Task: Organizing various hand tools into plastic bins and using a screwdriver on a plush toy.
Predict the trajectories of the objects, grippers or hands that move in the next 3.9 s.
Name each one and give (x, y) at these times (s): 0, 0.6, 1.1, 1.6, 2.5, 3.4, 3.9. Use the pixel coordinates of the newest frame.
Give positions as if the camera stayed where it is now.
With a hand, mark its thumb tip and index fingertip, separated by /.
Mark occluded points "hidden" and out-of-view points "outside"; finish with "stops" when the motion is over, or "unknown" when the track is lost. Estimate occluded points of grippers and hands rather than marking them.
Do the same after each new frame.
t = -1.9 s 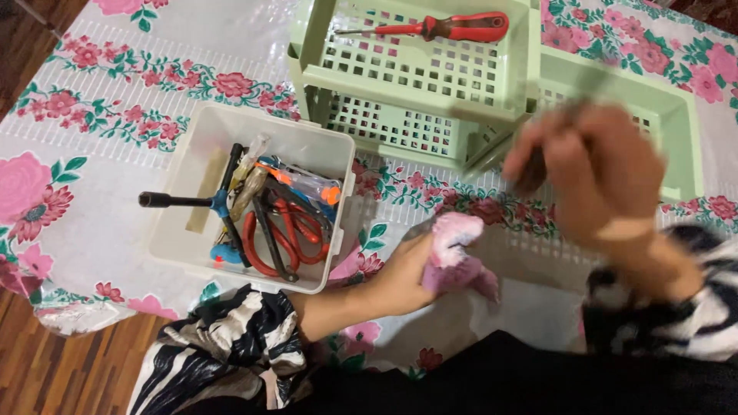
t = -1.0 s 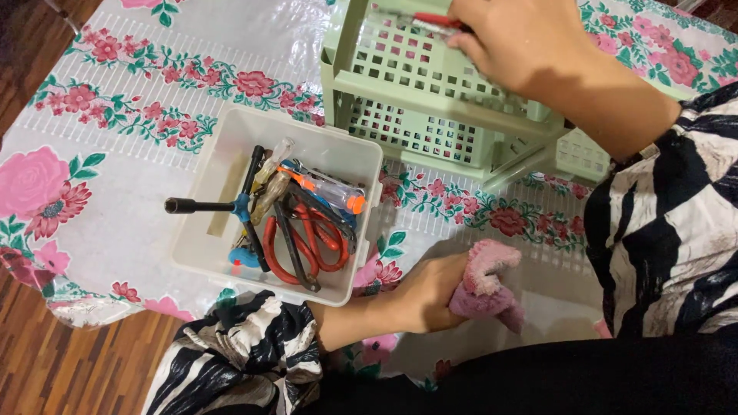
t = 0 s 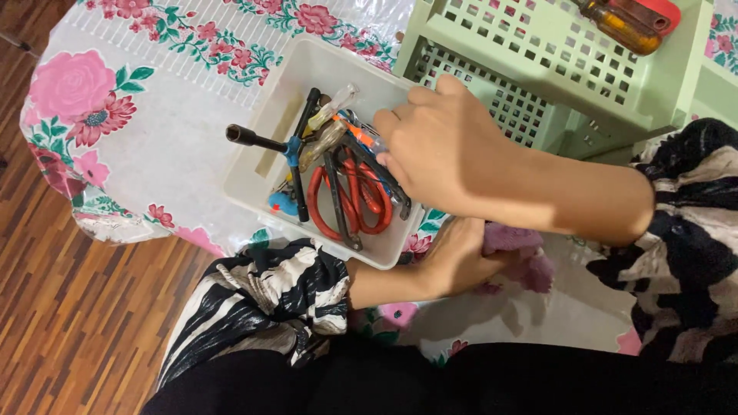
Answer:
pink and purple plush cloth: (517, 249) (520, 229) (519, 246) (533, 252) (530, 265) (516, 295) (528, 292)
orange and clear tester screwdriver: (369, 141) (529, 154) (502, 228) (511, 229) (529, 231) (567, 290) (611, 295)
left hand: (517, 260)/(511, 214) (523, 238)/(506, 172) (511, 259)/(509, 202) (527, 258)/(527, 203) (536, 264)/(524, 214) (522, 311)/(537, 265) (530, 324)/(555, 270)
right hand: (387, 158)/(399, 139) (566, 187)/(577, 141) (511, 275)/(533, 251) (511, 279)/(524, 251) (512, 285)/(537, 253) (606, 307)/(569, 269) (665, 301)/(621, 281)

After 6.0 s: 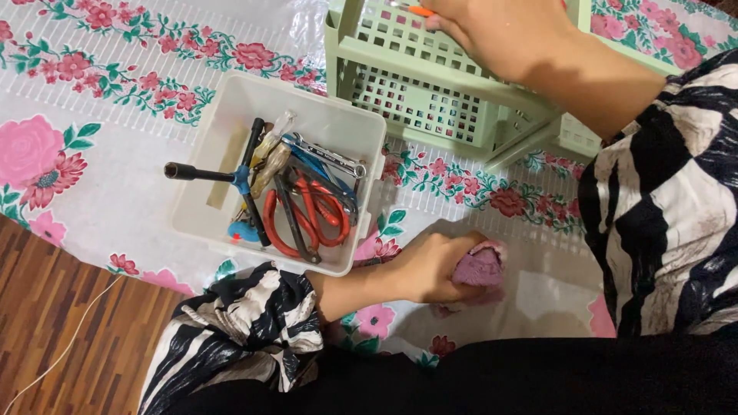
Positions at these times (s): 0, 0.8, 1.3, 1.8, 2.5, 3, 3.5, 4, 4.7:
pink and purple plush cloth: (479, 269) (475, 265) (473, 251) (469, 252) (457, 232) (460, 241) (480, 254) (471, 239) (477, 248)
orange and clear tester screwdriver: (431, 14) (483, 31) (515, 42) stops
yellow-collared tester screwdriver with tinted handle: (268, 171) (268, 171) (267, 169) (280, 158) (489, 202) (452, 228) (460, 239) (444, 227) (467, 226)
left hand: (490, 297)/(493, 255) (483, 292)/(479, 251) (482, 280)/(475, 236) (480, 283)/(475, 239) (446, 254)/(437, 197) (471, 250)/(453, 196) (495, 264)/(478, 224) (479, 241)/(459, 203) (489, 246)/(479, 222)
right hand: (430, 28)/(433, 13) (471, 39)/(487, 31) (293, 165)/(288, 150) (309, 149)/(294, 136) (500, 226)/(512, 210) (475, 269)/(471, 241) (477, 266)/(489, 241) (480, 262)/(479, 245) (528, 248)/(523, 233)

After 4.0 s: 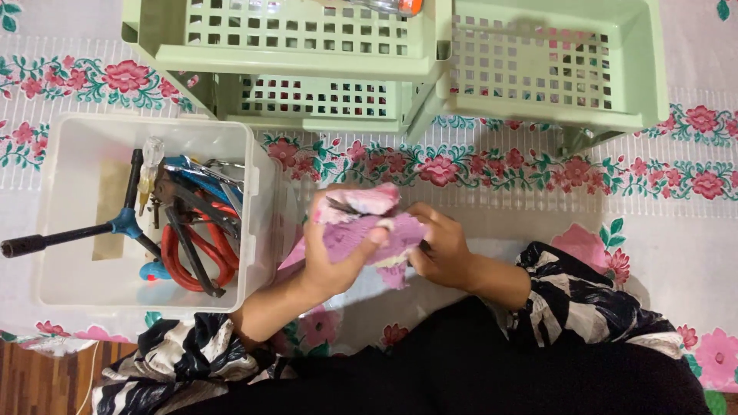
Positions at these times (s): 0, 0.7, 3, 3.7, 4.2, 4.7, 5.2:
pink and purple plush cloth: (369, 231) (381, 238) (404, 272) (397, 255) (391, 245) (392, 246) (379, 214)
yellow-collared tester screwdriver with tinted handle: (367, 213) (373, 213) (355, 11) (366, 13) stops
yellow-collared tester screwdriver with clear handle: (150, 169) (150, 169) (150, 169) (150, 169) (157, 175) (173, 163) (397, 148)
left hand: (374, 232)/(352, 193) (393, 233)/(378, 208) (411, 295)/(399, 261) (410, 282)/(392, 241) (405, 273)/(391, 221) (405, 273)/(394, 224) (398, 242)/(369, 190)
right hand: (409, 242)/(400, 227) (435, 225)/(428, 210) (371, 36)/outside (256, 72)/(267, 17) (168, 168)/(155, 166) (163, 156)/(150, 150) (383, 177)/(383, 159)

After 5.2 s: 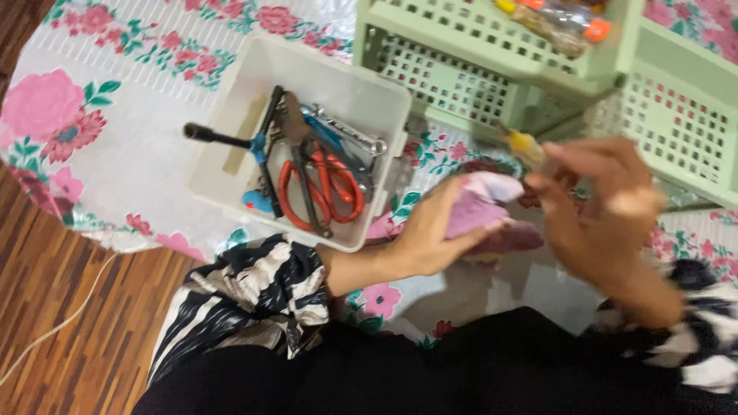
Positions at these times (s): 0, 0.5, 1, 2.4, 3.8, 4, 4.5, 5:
pink and purple plush cloth: (484, 210) (487, 235) (483, 241) (495, 273) (490, 263) (488, 260) (495, 241) (488, 240)
yellow-collared tester screwdriver with clear handle: (534, 153) hidden hidden (516, 248) (479, 239) (477, 237) (461, 221) (508, 221)
left hand: (497, 240)/(479, 185) (501, 243)/(498, 196) (490, 242)/(488, 200) (510, 281)/(513, 245) (508, 267)/(499, 241) (504, 263)/(493, 233) (504, 246)/(494, 210) (498, 236)/(488, 204)
right hand: (531, 173)/(547, 156) (463, 254)/(472, 221) (474, 246)/(496, 224) (576, 259)/(573, 227) (507, 258)/(511, 242) (488, 276)/(495, 240) (496, 241)/(489, 219) (548, 222)/(546, 207)

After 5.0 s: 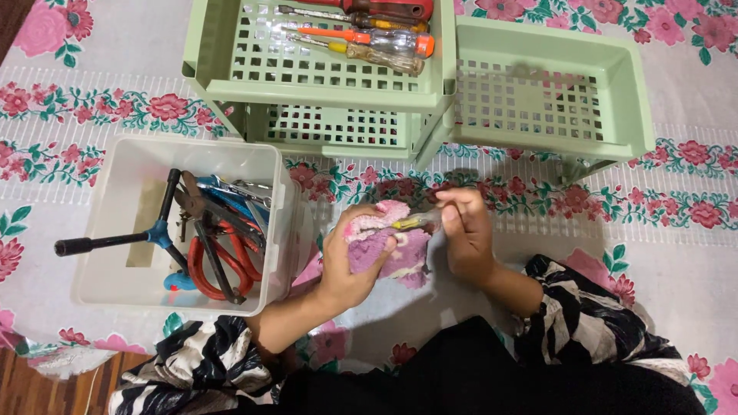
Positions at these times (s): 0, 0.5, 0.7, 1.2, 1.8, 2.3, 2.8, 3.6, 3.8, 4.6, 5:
pink and purple plush cloth: (386, 246) (383, 244) (384, 245) (389, 255) (391, 258) (391, 258) (390, 258) (385, 238) (396, 238) (384, 235) (378, 226)
yellow-collared tester screwdriver with clear handle: (417, 220) (425, 218) (466, 173) (356, 53) (375, 69) (378, 76) (382, 67) stops
dark metal tin snips: (205, 231) (205, 231) (205, 231) (205, 231) (205, 231) (205, 231) (205, 231) (205, 231) (205, 231) (204, 221) (228, 202)
left hand: (394, 239)/(376, 213) (387, 234)/(371, 211) (396, 242)/(384, 216) (401, 261)/(390, 228) (410, 270)/(393, 230) (412, 274)/(395, 232) (410, 272)/(394, 234) (394, 258)/(370, 206) (395, 258)/(394, 210) (397, 261)/(385, 212) (396, 254)/(379, 197)
right hand: (447, 211)/(442, 198) (444, 218)/(436, 206) (480, 175)/(477, 160) (375, 62)/(370, 50) (375, 86)/(361, 55) (379, 82)/(370, 63) (386, 50)/(375, 29) (198, 199)/(184, 177) (176, 241)/(187, 205) (204, 272)/(199, 198) (251, 280)/(194, 154)

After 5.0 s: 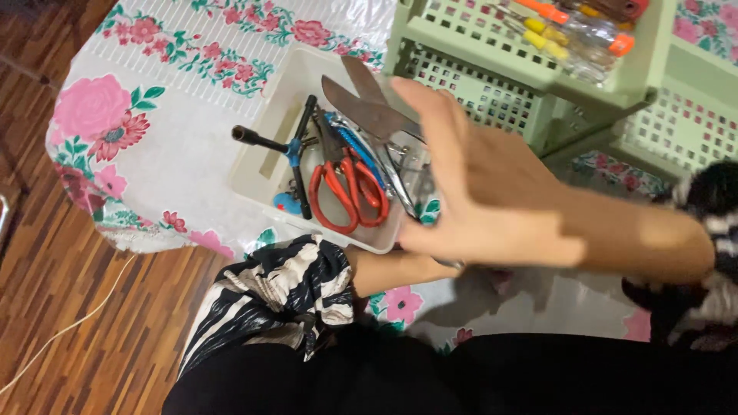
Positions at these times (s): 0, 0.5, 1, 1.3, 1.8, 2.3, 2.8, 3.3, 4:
pink and purple plush cloth: (497, 215) (499, 202) (505, 221) (497, 214) (488, 212) (478, 211) (482, 199) (530, 243) (502, 249)
dark metal tin snips: (394, 144) (566, 204) (501, 221) (497, 218) (492, 218) (535, 223) (529, 226) (503, 235) (494, 240)
left hand: (514, 248)/(512, 186) (488, 200)/(498, 181) (528, 223)/(524, 177) (517, 203)/(507, 176) (509, 199)/(496, 179) (447, 207)/(485, 199) (472, 202)/(474, 182) (549, 284)/(551, 214) (527, 246)/(518, 230)
right hand: (406, 228)/(407, 84) (526, 267)/(615, 197) (486, 287)/(548, 219) (488, 281)/(512, 222) (495, 269)/(522, 224) (529, 284)/(520, 233) (516, 276)/(513, 260) (505, 281)/(506, 248) (499, 290)/(505, 279)

